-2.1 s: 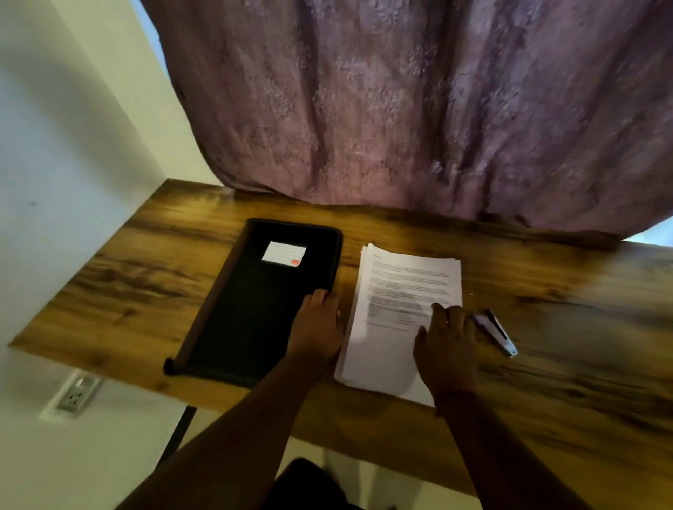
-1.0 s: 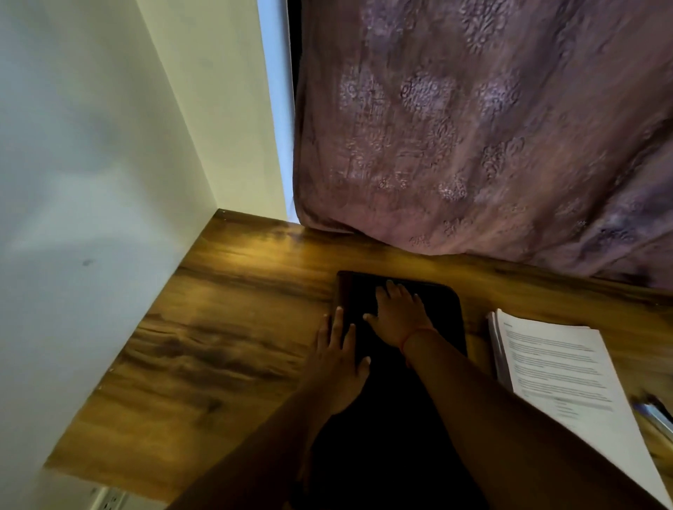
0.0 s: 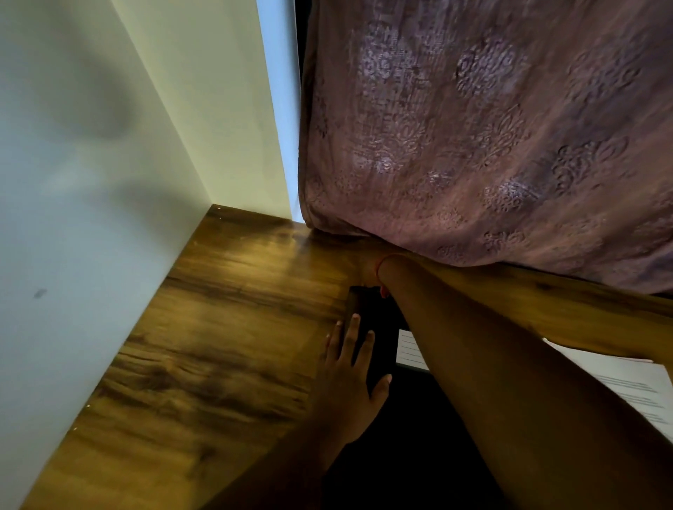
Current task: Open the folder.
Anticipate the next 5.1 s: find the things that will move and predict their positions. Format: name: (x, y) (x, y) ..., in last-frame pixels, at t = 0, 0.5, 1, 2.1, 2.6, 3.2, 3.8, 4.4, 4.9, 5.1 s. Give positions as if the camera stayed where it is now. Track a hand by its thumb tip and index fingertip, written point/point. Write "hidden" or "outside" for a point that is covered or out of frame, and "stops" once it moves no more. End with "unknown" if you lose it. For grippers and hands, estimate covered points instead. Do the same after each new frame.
black zippered folder: (405, 431) (417, 423) (418, 418) (431, 417) (432, 408) (434, 408) (425, 414) (422, 415) (419, 415) (416, 426)
left hand: (386, 371)/(369, 331) (385, 371)/(368, 329) (384, 371)/(366, 329) (474, 351)/(453, 309) (447, 310)/(450, 303) (448, 310)/(450, 304) (477, 307)/(474, 304) (472, 303)/(471, 305) (461, 314)/(455, 301) (483, 406)/(472, 368)

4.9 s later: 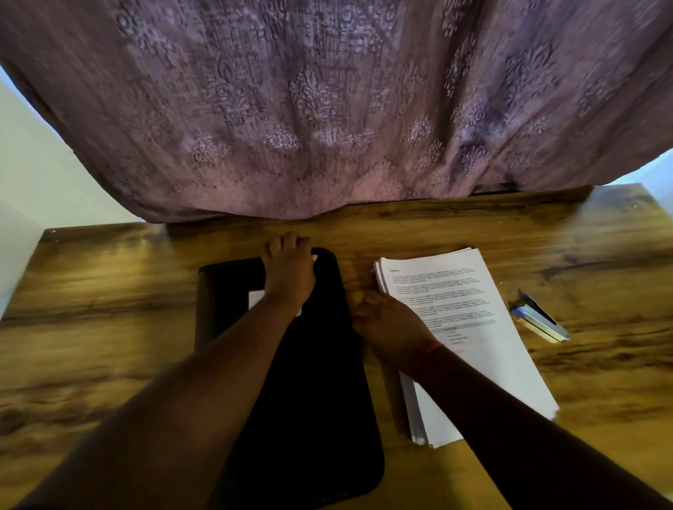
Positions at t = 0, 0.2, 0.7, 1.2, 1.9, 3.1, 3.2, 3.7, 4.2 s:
black zippered folder: (284, 358) (282, 367) (284, 379) (279, 378) (284, 378) (285, 376) (288, 380) (285, 398) (284, 413)
left hand: (314, 260)/(309, 250) (337, 329)/(328, 302) (339, 376)/(328, 334) (343, 385)/(327, 338) (335, 339)/(363, 327) (361, 494)/(357, 415) (361, 494)/(355, 424) (338, 509)/(323, 433) outside/(279, 445)
right hand: (367, 330)/(362, 332) (365, 337)/(362, 336) (382, 357)/(371, 355) (376, 353)/(368, 351) (383, 357)/(373, 353) (387, 411)/(376, 401) (390, 418)/(379, 408) (386, 474)/(380, 450) outside/(364, 508)

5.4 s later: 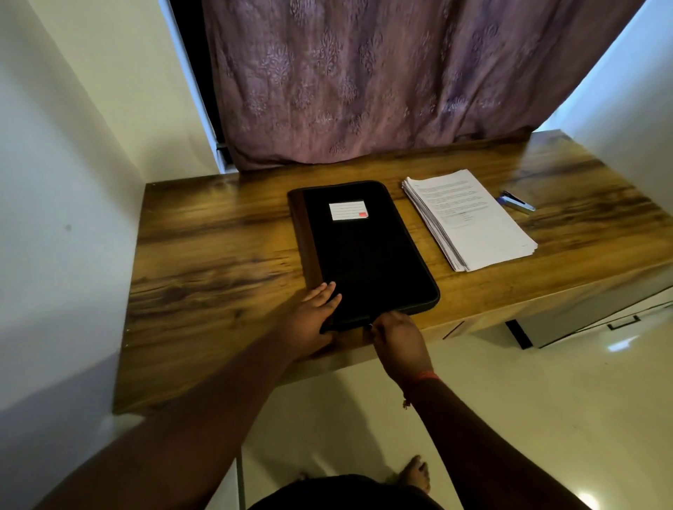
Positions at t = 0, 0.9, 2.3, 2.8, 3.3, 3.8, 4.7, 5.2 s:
black zippered folder: (363, 250) (361, 250) (395, 222) (337, 240) (311, 242) (324, 240) (332, 252) (341, 248)
left hand: (333, 331)/(340, 289) (337, 328)/(340, 289) (384, 294)/(358, 262) (316, 284)/(317, 291) (269, 292)/(265, 308) (247, 248)/(216, 245) (259, 280)/(249, 274) (277, 262)/(267, 252)
right hand: (374, 330)/(375, 333) (344, 334)/(344, 335) (424, 225)/(433, 215) (371, 275)/(360, 252) (388, 286)/(386, 266) (351, 328)/(353, 308) (402, 262)/(412, 235) (407, 263)/(413, 242)

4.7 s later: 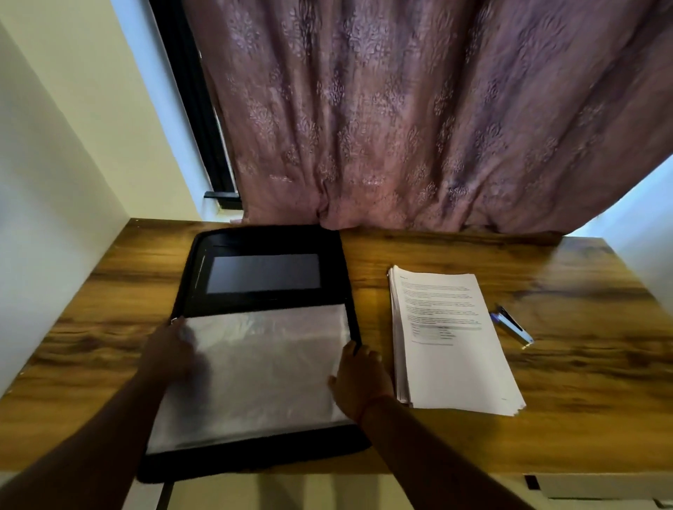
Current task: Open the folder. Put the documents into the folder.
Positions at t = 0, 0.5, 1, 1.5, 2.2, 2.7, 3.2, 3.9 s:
small bunch of printed documents: (452, 336) (452, 336) (452, 336) (452, 336) (450, 340) (457, 336) (444, 341) (394, 324)
left hand: (182, 347)/(178, 337) (203, 333)/(201, 318) (356, 359)/(361, 339) (417, 349)/(415, 342) (425, 349)/(415, 348) (425, 346)/(411, 316) (383, 326)/(389, 326) (364, 354)/(359, 356)
right hand: (329, 374)/(356, 341) (335, 377)/(356, 349) (405, 347)/(413, 330) (493, 349)/(498, 325) (496, 349)/(499, 332) (506, 344)/(505, 319) (508, 341)/(494, 334) (436, 366)/(436, 353)

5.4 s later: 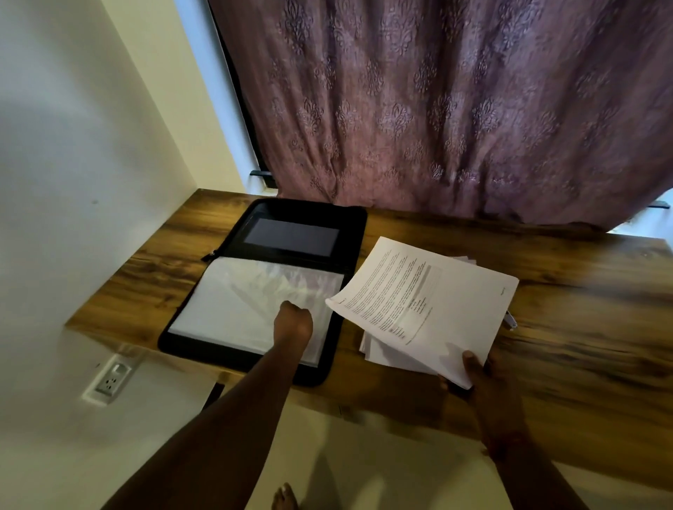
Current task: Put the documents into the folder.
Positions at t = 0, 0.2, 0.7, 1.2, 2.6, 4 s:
small bunch of printed documents: (429, 305) (420, 317) (389, 333) (384, 320) (401, 318) (386, 325)
left hand: (300, 317)/(296, 312) (308, 316)/(305, 313) (304, 333)/(302, 320) (292, 325)/(287, 325) (306, 336)/(298, 326) (300, 346)/(295, 351)
right hand: (465, 354)/(466, 341) (455, 362)/(459, 346) (420, 362)/(426, 345) (412, 355)/(424, 338) (435, 354)/(439, 341) (424, 341)/(430, 324)

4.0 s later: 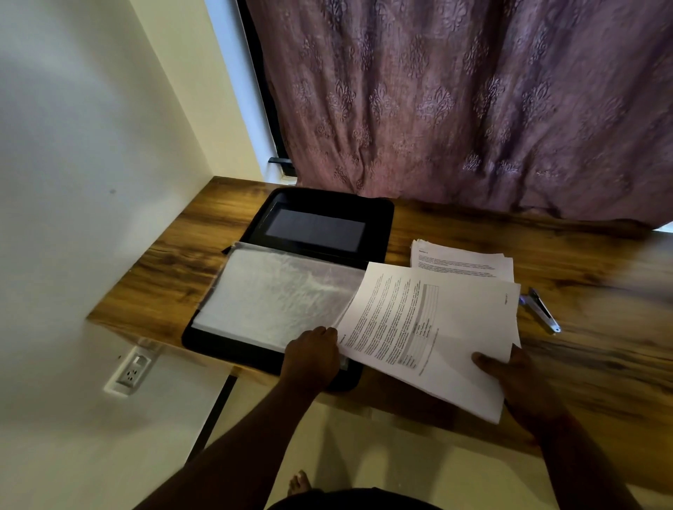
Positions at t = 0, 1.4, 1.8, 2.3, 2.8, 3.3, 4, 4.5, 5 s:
small bunch of printed documents: (431, 332) (427, 333) (428, 330) (426, 325) (426, 321) (406, 322) (360, 321) (309, 305) (274, 300)
left hand: (331, 348)/(327, 353) (354, 297)/(357, 281) (355, 299)/(357, 281) (351, 292)/(350, 281) (355, 290)/(358, 272) (338, 329)/(338, 298) (346, 347)/(344, 339) (349, 339)/(348, 330) (346, 335)/(346, 327)
right hand: (478, 353)/(475, 331) (468, 379)/(467, 368) (468, 375)/(467, 363) (473, 363)/(472, 367) (471, 359)/(469, 362) (447, 316)/(452, 308) (427, 319)/(430, 312) (367, 301)/(374, 300) (345, 310)/(342, 316)

